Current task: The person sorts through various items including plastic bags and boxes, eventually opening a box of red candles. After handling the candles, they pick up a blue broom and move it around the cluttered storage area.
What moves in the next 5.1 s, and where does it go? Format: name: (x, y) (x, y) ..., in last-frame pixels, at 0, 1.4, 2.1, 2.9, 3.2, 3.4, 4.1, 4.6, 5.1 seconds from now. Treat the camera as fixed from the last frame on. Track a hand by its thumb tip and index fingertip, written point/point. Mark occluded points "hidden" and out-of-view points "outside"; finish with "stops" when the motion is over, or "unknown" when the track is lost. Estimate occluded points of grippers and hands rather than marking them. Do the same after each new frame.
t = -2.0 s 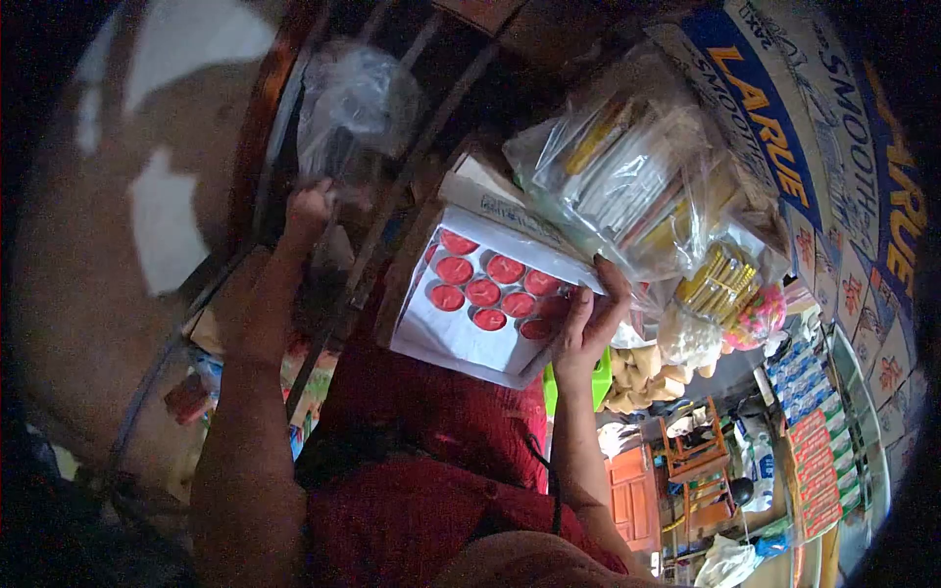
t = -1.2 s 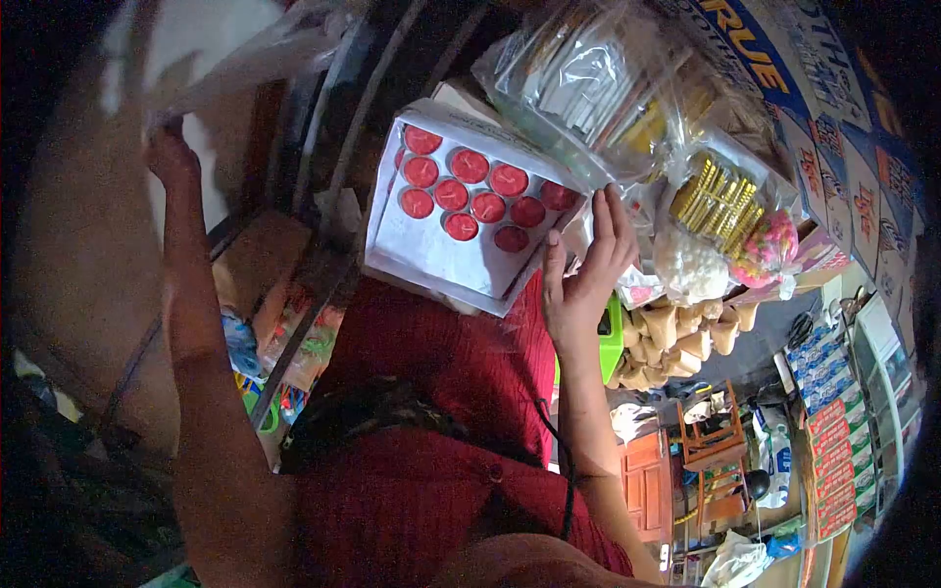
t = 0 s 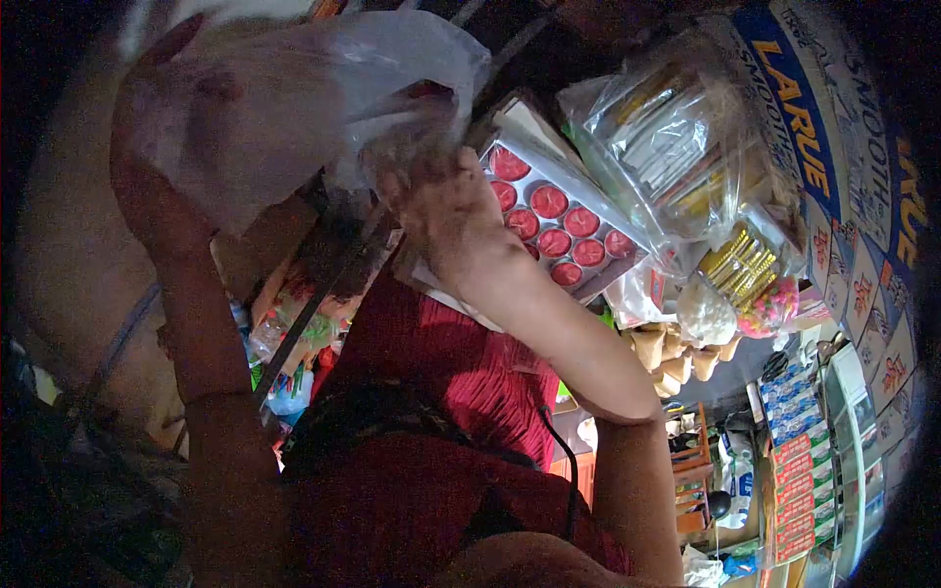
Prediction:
clear plastic bag: (301, 110) (382, 326) (495, 372) (613, 327) (589, 297) (608, 291) stops
left hand: (130, 115)/(180, 50) (380, 391)/(397, 376) (515, 450)/(515, 440) (627, 363)/(636, 349) (639, 367)/(656, 338) (635, 380)/(651, 352) (544, 169)/(571, 158) (563, 10)/(573, 17) outside
right hand: (409, 226)/(391, 186) (446, 422)/(436, 408) (579, 473)/(575, 469) (620, 355)/(636, 340) (601, 345)/(617, 333) (606, 329)/(622, 320) (616, 348)/(616, 338) (546, 3)/outside outside

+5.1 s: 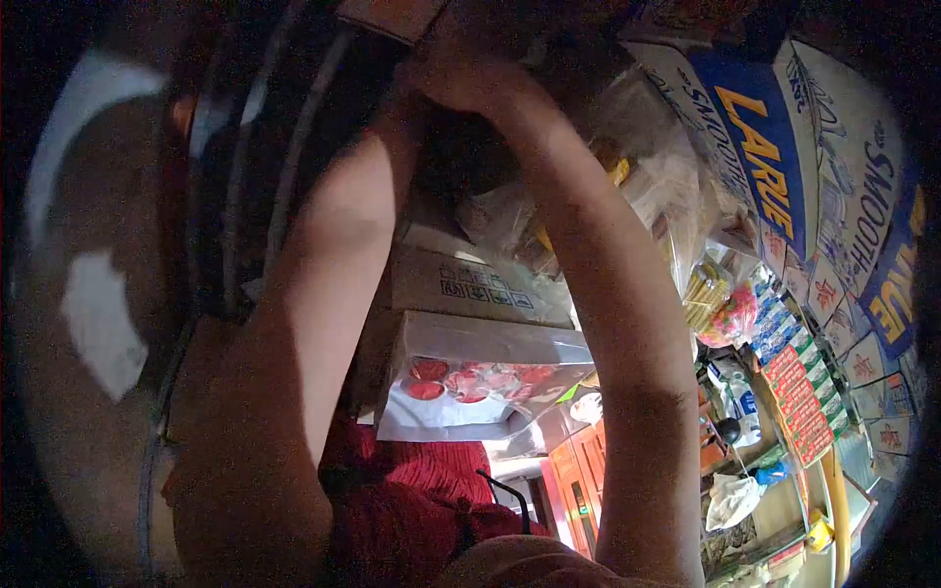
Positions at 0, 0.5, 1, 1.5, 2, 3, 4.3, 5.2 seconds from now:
small Lotus Glass cardboard box: (391, 18) (391, 39) (453, 41) (287, 71) (266, 255) (536, 423) (497, 322) hidden
blue broom: hidden hidden hidden hidden hidden hidden (363, 282) (354, 357)
left hand: (464, 22)/(472, 17) (315, 31)/(343, 12) (377, 7)/(393, 4) (258, 97)/(269, 83) (200, 368)/(195, 312) (519, 458)/(497, 424) (383, 294)/(374, 286) (368, 370)/(367, 362)
right hand: (409, 58)/(424, 34) outside outside outside (518, 505)/(485, 309) (563, 434)/(547, 415) (516, 352)/(517, 348) (472, 350)/(475, 341)

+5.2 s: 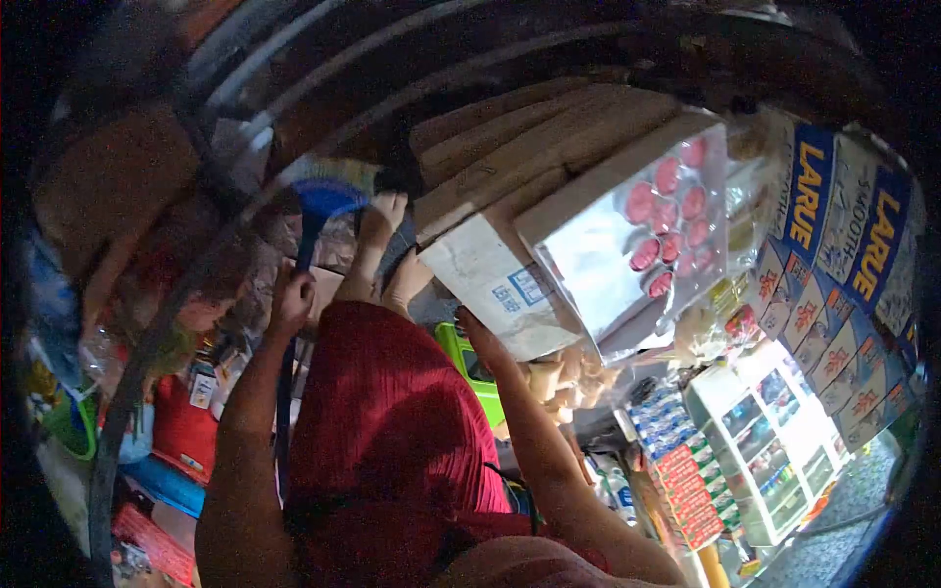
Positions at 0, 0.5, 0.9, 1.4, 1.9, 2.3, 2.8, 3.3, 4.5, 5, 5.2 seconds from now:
blue broom: (303, 262) (274, 371) (280, 203) outside (592, 30) (510, 45) (494, 44) outside outside outside (590, 37)
left hand: (310, 286)/(315, 276) (269, 431)/(248, 389) (264, 376)/(224, 287) (605, 4)/outside (615, 38)/(625, 14) (468, 61)/(494, 22) (481, 57)/(485, 34) (478, 29)/outside outside (616, 17)/outside (577, 40)/(573, 9)
right hand: (459, 311)/(457, 307) (427, 360)/(422, 346) (505, 491)/(503, 444) (272, 363)/(267, 247) (418, 45)/(395, 50) (206, 249)/(173, 244) (352, 155)/(318, 142) (318, 175)/(287, 133) (407, 65)/(466, 57) (343, 241)/(365, 144) (367, 186)/(358, 144)

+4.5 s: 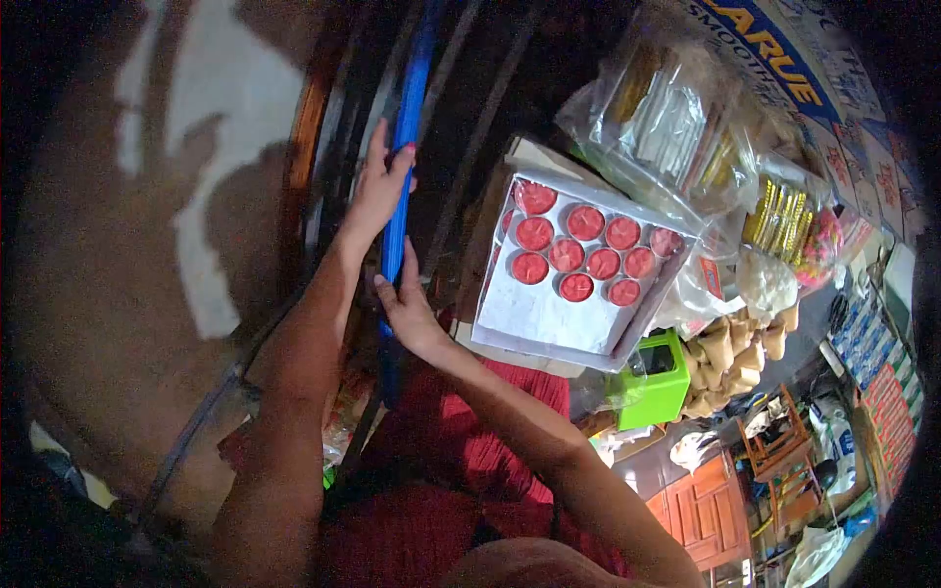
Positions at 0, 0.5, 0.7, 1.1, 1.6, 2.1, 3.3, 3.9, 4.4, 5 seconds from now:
blue broom: (410, 125) (370, 145) (441, 165) (440, 154) (434, 182) (411, 199) (438, 213) (437, 360) (437, 323) (432, 259)
left hand: (408, 156)/(382, 125) (385, 230)/(363, 187) (432, 183)/(421, 151) (433, 202)/(422, 164) (407, 247)/(402, 209) (400, 241)/(396, 219) (416, 242)/(413, 226) (439, 424)/(429, 396) (438, 406)/(425, 384) (423, 328)/(409, 318)
right hand: (378, 282)/(405, 241) (379, 382)/(384, 331) (387, 353)/(391, 321) (392, 393)/(381, 372) (396, 386)/(384, 364) (411, 376)/(400, 357) (450, 356)/(446, 327) (495, 466)/(486, 450) (424, 364)/(433, 341) (426, 330)/(428, 315)

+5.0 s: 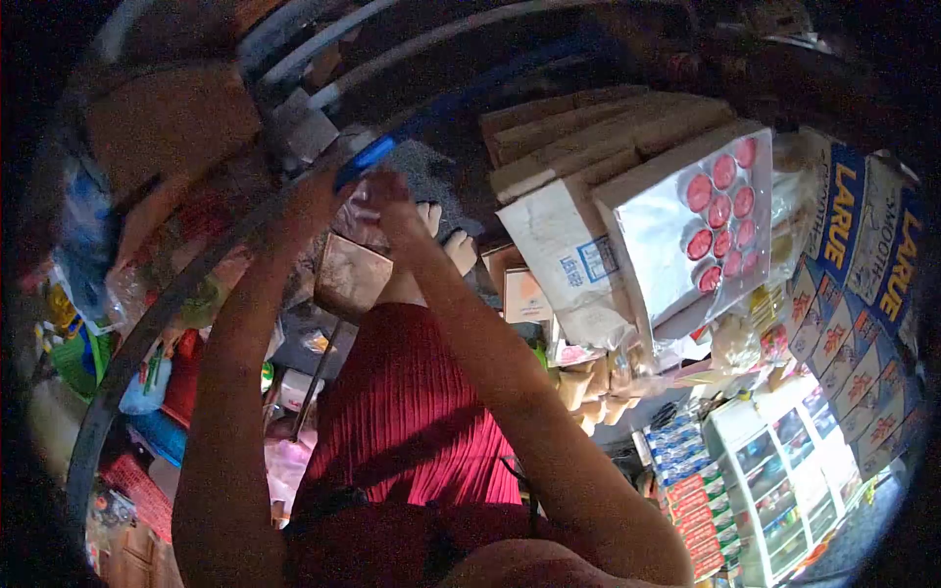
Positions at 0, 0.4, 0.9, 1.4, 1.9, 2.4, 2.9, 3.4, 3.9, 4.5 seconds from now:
blue broom: (441, 110) (504, 72) (488, 84) (525, 67) (448, 104) (497, 72) (352, 190) (353, 201) (428, 123) (482, 94)
left hand: (354, 182)/(340, 160) (412, 144)/(406, 122) (401, 182)/(394, 161) (442, 129)/(442, 110) (373, 195)/(364, 185) (446, 139)/(447, 136) (298, 358)/(290, 349) (275, 410)/(278, 401) (274, 338)/(299, 340) (303, 266)/(321, 238)
right hand: (366, 184)/(370, 171) (415, 114)/(428, 110) (407, 146)/(420, 147) (449, 120)/(455, 121) (417, 173)/(425, 161) (438, 163)/(454, 144) (337, 301)/(344, 257) (283, 309)/(293, 274) (369, 297)/(381, 251) (491, 322)/(481, 303)

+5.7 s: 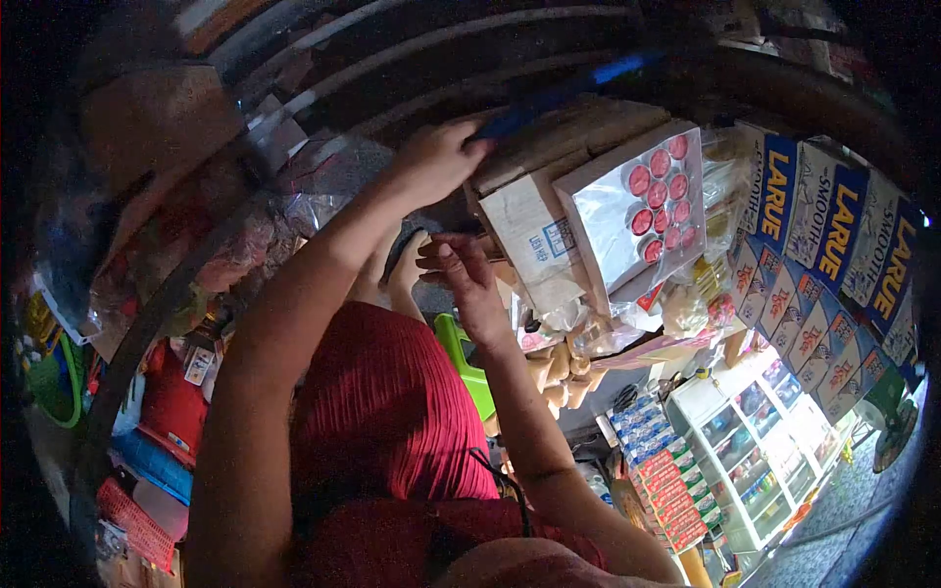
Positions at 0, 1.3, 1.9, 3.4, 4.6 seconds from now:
blue broom: (581, 84) (445, 111) (402, 165) (434, 116) (498, 82)
left hand: (483, 147)/(476, 127) (342, 220)/(342, 180) (306, 302)/(296, 280) (343, 242)/(328, 235) (406, 176)/(392, 163)
right hand: (443, 251)/(433, 242) (371, 147)/(379, 146) (330, 235)/(346, 210) (374, 172)/(380, 169) (442, 108)/(453, 117)

